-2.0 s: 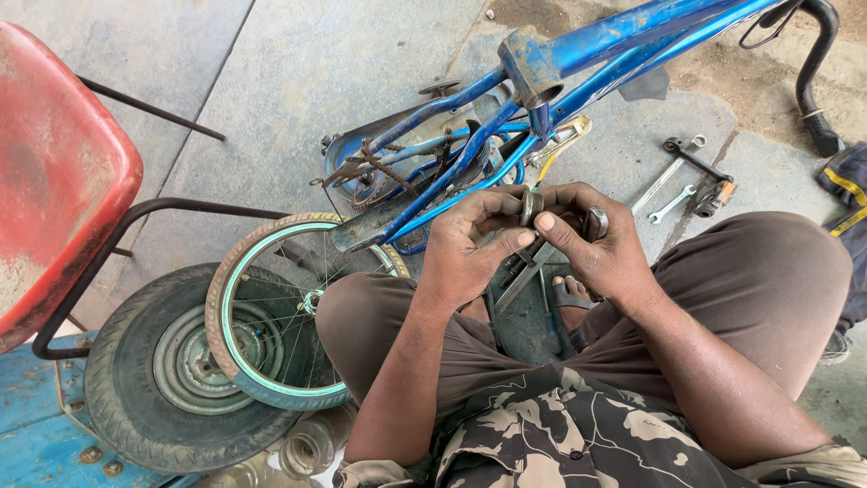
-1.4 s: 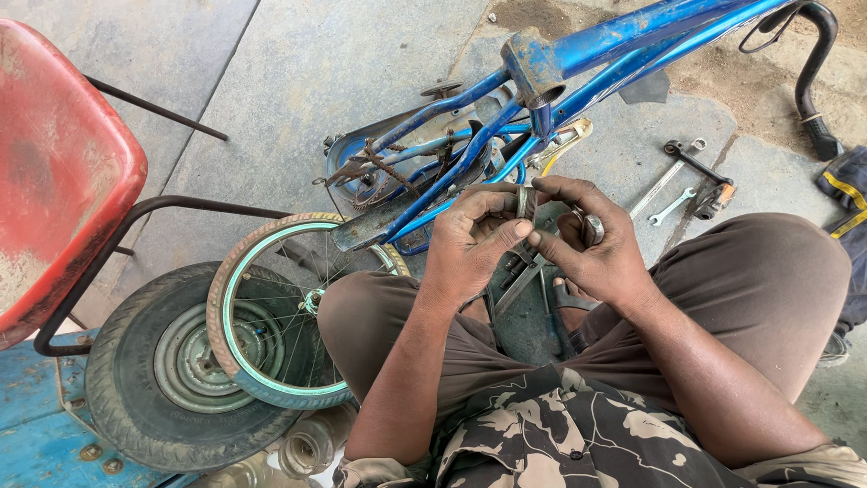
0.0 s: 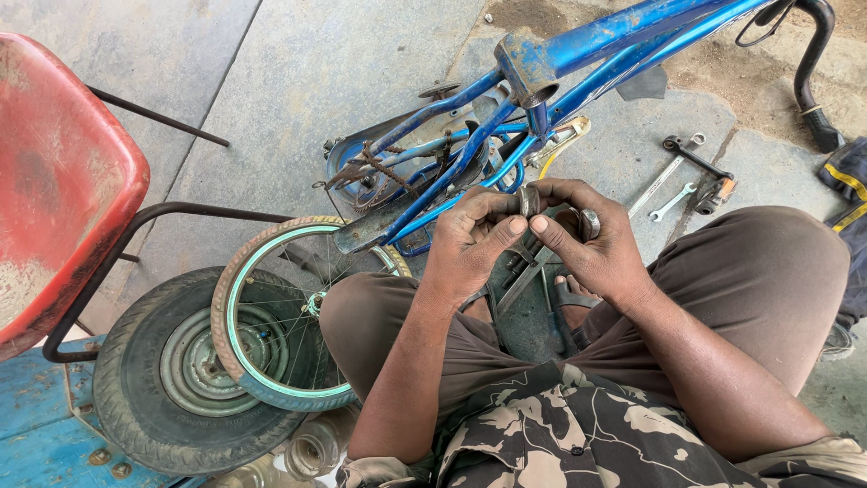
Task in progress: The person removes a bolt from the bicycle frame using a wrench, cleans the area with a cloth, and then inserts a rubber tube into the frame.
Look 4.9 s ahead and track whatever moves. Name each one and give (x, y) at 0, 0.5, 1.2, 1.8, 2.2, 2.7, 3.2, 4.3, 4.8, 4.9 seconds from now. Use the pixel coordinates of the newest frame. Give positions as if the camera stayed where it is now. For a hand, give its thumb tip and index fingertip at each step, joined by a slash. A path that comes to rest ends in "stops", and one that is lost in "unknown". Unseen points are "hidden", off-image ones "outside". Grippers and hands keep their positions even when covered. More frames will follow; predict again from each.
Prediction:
metal bracket with round hole: hidden hidden hidden (518, 234) (518, 234) (518, 234) (518, 234) (518, 234) (449, 173) (450, 174)
round metal bearing cup: (528, 202) (529, 203) (525, 203) (514, 202) (513, 211) (528, 220) (517, 207) hidden (557, 227) (557, 227)
metal pliers wrench: (587, 224) (591, 223) (592, 222) (596, 225) (595, 235) (583, 235) (581, 227) outside hidden hidden
left hand: (521, 222)/(521, 209) (524, 226)/(522, 206) (513, 220)/(522, 199) (493, 201)/(504, 201) (496, 198)/(508, 209) (520, 214)/(520, 225) (499, 201)/(509, 204) (560, 221)/(554, 218) (493, 201)/(475, 204) (487, 208)/(460, 207)
right hand: (534, 227)/(535, 190) (536, 231)/(539, 186) (531, 233)/(539, 184) (531, 228)/(547, 183) (531, 242)/(523, 213) (532, 245)/(537, 232) (533, 219)/(543, 206) (834, 188)/(849, 191) (712, 193)/(762, 193) (699, 190)/(755, 188)

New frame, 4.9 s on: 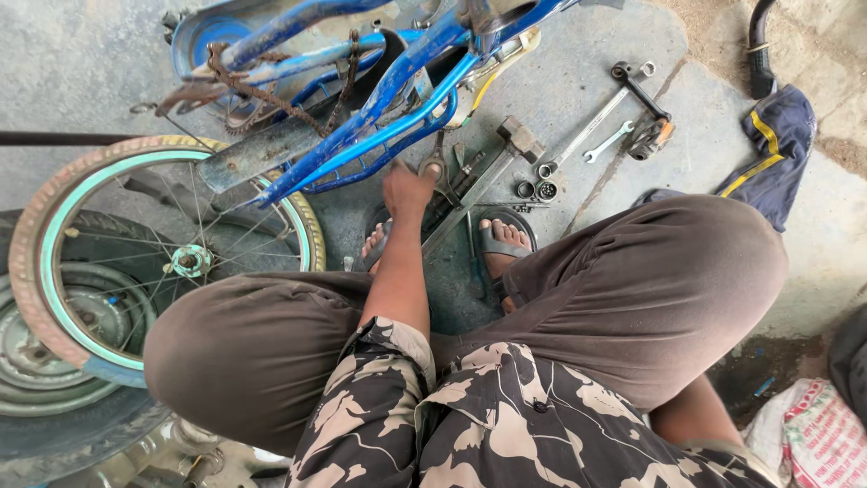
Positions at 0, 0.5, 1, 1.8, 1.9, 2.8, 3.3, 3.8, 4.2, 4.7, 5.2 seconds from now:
navy cloth with yellow stripe: (772, 159) (772, 159) (751, 176) outside outside (699, 370) (707, 323) (696, 325) (752, 372) (756, 378) (725, 343)
metal bracket with round hole: (432, 168) (467, 156) outside hidden hidden hidden hidden hidden hidden hidden hidden
left hand: (439, 167)/(405, 162) (425, 179)/(406, 168) (487, 167)/(465, 124) (576, 287)/(583, 174) (587, 318)/(587, 172) (427, 153)/(516, 116) (488, 171)/(576, 141) (483, 169)/(576, 139) (508, 172)/(604, 163) (477, 171)/(568, 171) (474, 198)/(537, 190)
right hand: (676, 181)/(729, 186) (721, 182)/(821, 198) (685, 215)/(698, 215) outside (822, 288)/(856, 241) (582, 333)/(554, 298) (629, 278)/(650, 211) (544, 310)/(522, 264) (570, 264)/(578, 209) (590, 256)/(601, 232) (521, 268)/(532, 247)

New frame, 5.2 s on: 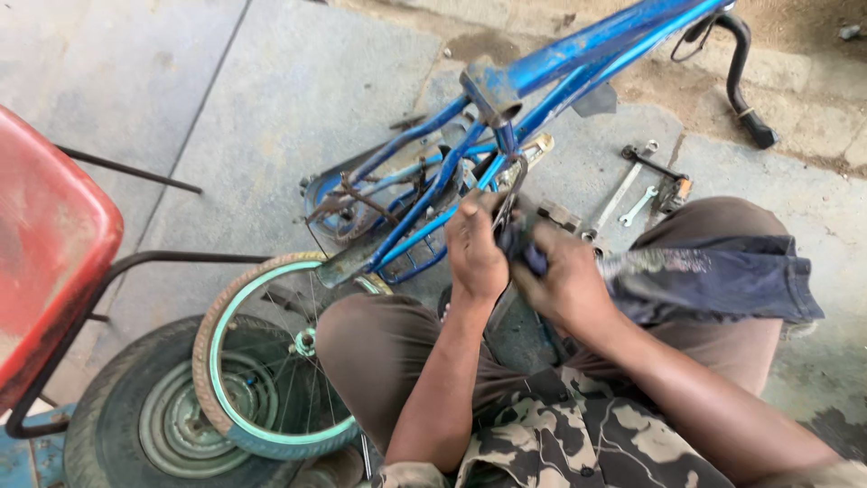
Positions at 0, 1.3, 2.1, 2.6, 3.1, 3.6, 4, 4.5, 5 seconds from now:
navy cloth with yellow stripe: (664, 275) (655, 277) (670, 274) (679, 275) (672, 284) (669, 281) (670, 281) (672, 288) (679, 289)
metal bracket with round hole: (508, 203) (505, 201) (510, 189) (514, 188) (493, 244) (490, 247) (507, 233) (511, 227) (528, 233)
left hand: (460, 205)/(513, 207) (468, 186)/(520, 186) (496, 191)/(528, 182) (499, 188)/(528, 203) (440, 179)/(493, 211) (432, 176)/(476, 215) (452, 180)/(523, 174) (483, 206)/(554, 215) (525, 210)/(554, 203)
right hand: (519, 266)/(521, 247) (520, 266)/(522, 242) (548, 270)/(533, 234) (555, 282)/(533, 241) (545, 322)/(517, 283) (551, 296)/(529, 257) (557, 254)/(540, 213) (561, 282)/(561, 260) (561, 278)/(575, 268)

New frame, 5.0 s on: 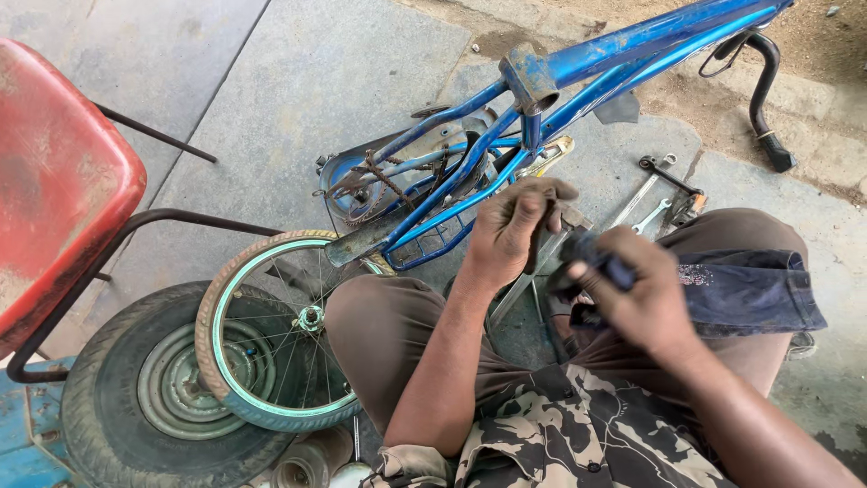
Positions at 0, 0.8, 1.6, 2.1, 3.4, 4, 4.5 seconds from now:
blue bicycle frame: (540, 113) (540, 113) (540, 113) (540, 113) (506, 101) (511, 96) (484, 121)
navy cloth with yellow stripe: (691, 287) (596, 249) (611, 241) (656, 286) (575, 204) (586, 233) (575, 192)
metal bracket with round hole: (542, 224) (513, 236) (453, 221) (484, 235) (452, 113) (442, 116) (450, 122)
left hand: (541, 200)/(569, 195) (538, 253)/(542, 211) (485, 206)/(485, 205) (518, 239)/(518, 235) (467, 93)/(456, 108) (460, 99)/(454, 115) (465, 104)/(456, 121)
right hand: (571, 272)/(586, 263) (568, 256)/(583, 198) (637, 227)/(635, 194) (530, 308)/(517, 258) (518, 135)/(512, 132) (535, 187)/(538, 144) (496, 56)/(514, 71)

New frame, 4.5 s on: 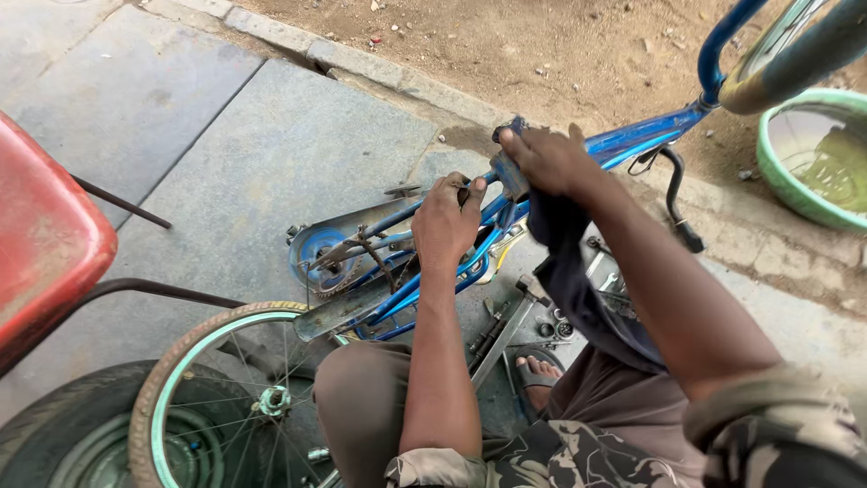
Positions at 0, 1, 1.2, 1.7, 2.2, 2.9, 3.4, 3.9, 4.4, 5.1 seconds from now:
blue bicycle frame: (512, 197) (503, 190) (564, 163) (523, 184) (517, 188) (523, 187) (529, 182) (534, 179) (540, 180) (545, 187)
navy cloth with yellow stripe: (569, 264) (549, 280) (537, 256) (582, 276) (599, 294) (596, 292) (589, 303) (553, 343) (541, 271) (562, 304)
metal bracket with round hole: (465, 192) (464, 190) (462, 188) (456, 185) (461, 188) (465, 187) (463, 183) (466, 182) (472, 183) (484, 191)
left hand: (482, 178)/(468, 191) (481, 177)/(465, 187) (476, 176)/(463, 184) (480, 173)/(466, 188) (485, 174)/(470, 189) (489, 174)/(471, 186) (486, 171)/(468, 190) (492, 169)/(478, 189) (498, 170)/(480, 182) (509, 176)/(492, 189)
right hand: (508, 142)/(518, 155) (513, 184)/(532, 162) (480, 145)/(498, 147) (594, 186)/(586, 175) (587, 215)/(537, 175) (577, 202)/(544, 151) (581, 245)/(558, 212) (539, 256)/(538, 205) (532, 236)/(534, 178) (543, 223)/(554, 206)

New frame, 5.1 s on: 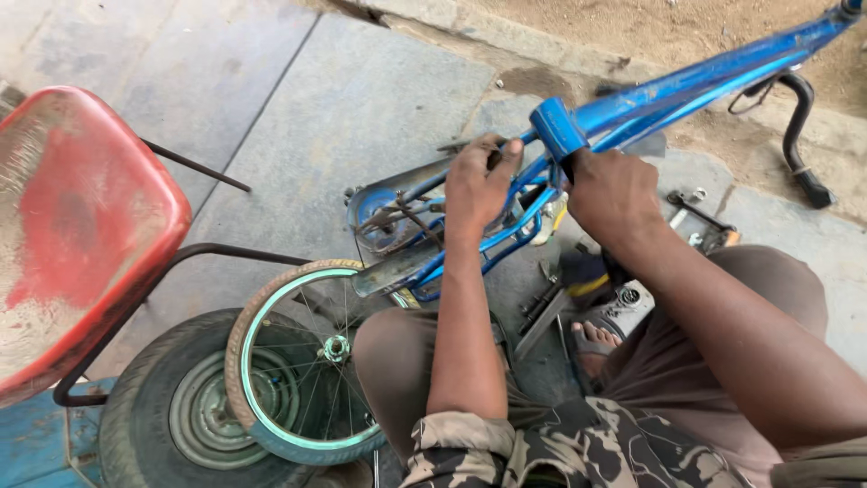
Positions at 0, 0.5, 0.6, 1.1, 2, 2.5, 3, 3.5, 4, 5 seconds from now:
blue bicycle frame: (558, 149) (565, 150) (564, 148) (558, 139) (538, 135) (532, 140) (520, 148) (506, 142) (561, 150) (555, 158)
navy cloth with yellow stripe: (585, 271) (548, 251) (544, 252) (583, 234) (659, 198) (581, 131) (550, 163) (608, 82) (596, 177) (602, 175)
metal bracket with round hole: (494, 157) (495, 158) (493, 156) (490, 155) (474, 146) (470, 151) (467, 149) (470, 158) (476, 174) (521, 242)
left hand: (519, 139)/(505, 153) (520, 139)/(507, 157) (518, 142)/(505, 158) (513, 140)/(499, 155) (498, 133)/(487, 140) (495, 152)/(462, 129) (475, 169)/(455, 135) (474, 165)/(456, 134) (494, 152)/(481, 170) (549, 229)/(524, 215)
right hand: (563, 186)/(577, 166) (562, 192)/(547, 176) (552, 198)/(543, 180) (550, 182)/(570, 175) (641, 129)/(642, 112) (546, 116)/(531, 110) (544, 94)/(528, 104) (539, 61)/(569, 80) (596, 66)/(639, 98) (676, 145)/(613, 157)

